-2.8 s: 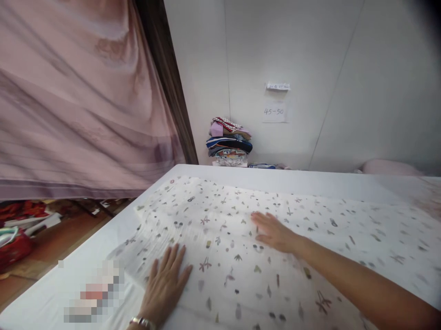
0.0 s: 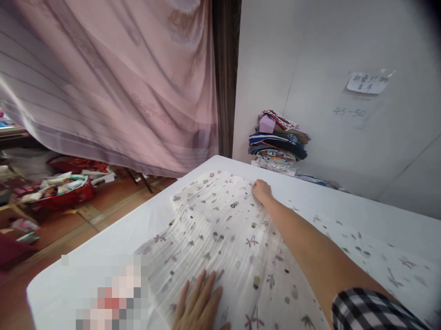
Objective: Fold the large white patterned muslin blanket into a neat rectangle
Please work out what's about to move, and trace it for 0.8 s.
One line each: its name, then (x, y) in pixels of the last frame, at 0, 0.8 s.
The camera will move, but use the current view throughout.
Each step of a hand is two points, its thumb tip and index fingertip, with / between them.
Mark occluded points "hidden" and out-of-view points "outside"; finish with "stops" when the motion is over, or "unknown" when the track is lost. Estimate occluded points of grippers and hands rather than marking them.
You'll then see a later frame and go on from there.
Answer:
white patterned muslin blanket: (358, 289) outside
right hand: (256, 186)/(254, 187) (300, 240)/(297, 226)

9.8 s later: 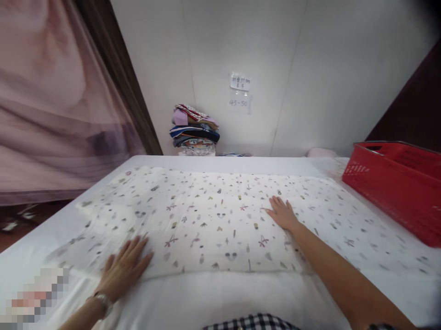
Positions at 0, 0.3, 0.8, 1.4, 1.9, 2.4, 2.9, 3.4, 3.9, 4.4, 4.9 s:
right hand: (267, 210)/(270, 199) (268, 210)/(270, 199) (268, 224)/(268, 212) (268, 216)/(269, 204) (265, 210)/(268, 199) (263, 177)/(260, 174) (262, 177)/(260, 179) (264, 175)/(262, 177) (263, 168)/(262, 168) (262, 171)/(259, 171) (260, 170)/(258, 169)

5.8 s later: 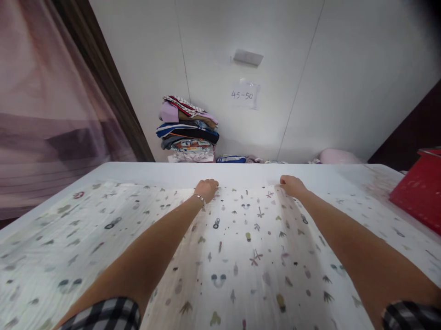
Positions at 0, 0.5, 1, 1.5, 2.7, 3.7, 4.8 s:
white patterned muslin blanket: (251, 273) (249, 262) (250, 263) (252, 262) (252, 259) (253, 255) (250, 255)
left hand: (216, 189)/(216, 189) (215, 186)/(215, 188) (205, 190)/(206, 188) (200, 189)/(201, 189) (160, 195)/(165, 196) (159, 191)/(160, 190) (101, 196)/(95, 191)
right hand: (283, 185)/(282, 186) (283, 186)/(279, 187) (282, 190)/(278, 187) (260, 199)/(258, 191) (257, 206)/(255, 196) stops

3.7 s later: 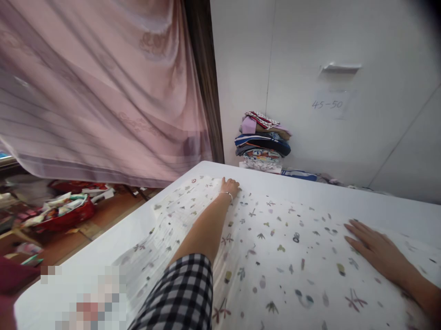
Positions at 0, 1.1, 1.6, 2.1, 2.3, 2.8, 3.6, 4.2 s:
left hand: (239, 188)/(238, 187) (205, 182)/(202, 178) (213, 176)/(209, 173) (214, 171)/(209, 175) (212, 168)/(207, 173) (210, 169)/(207, 174) (219, 181)/(223, 182) (220, 177)/(220, 179)

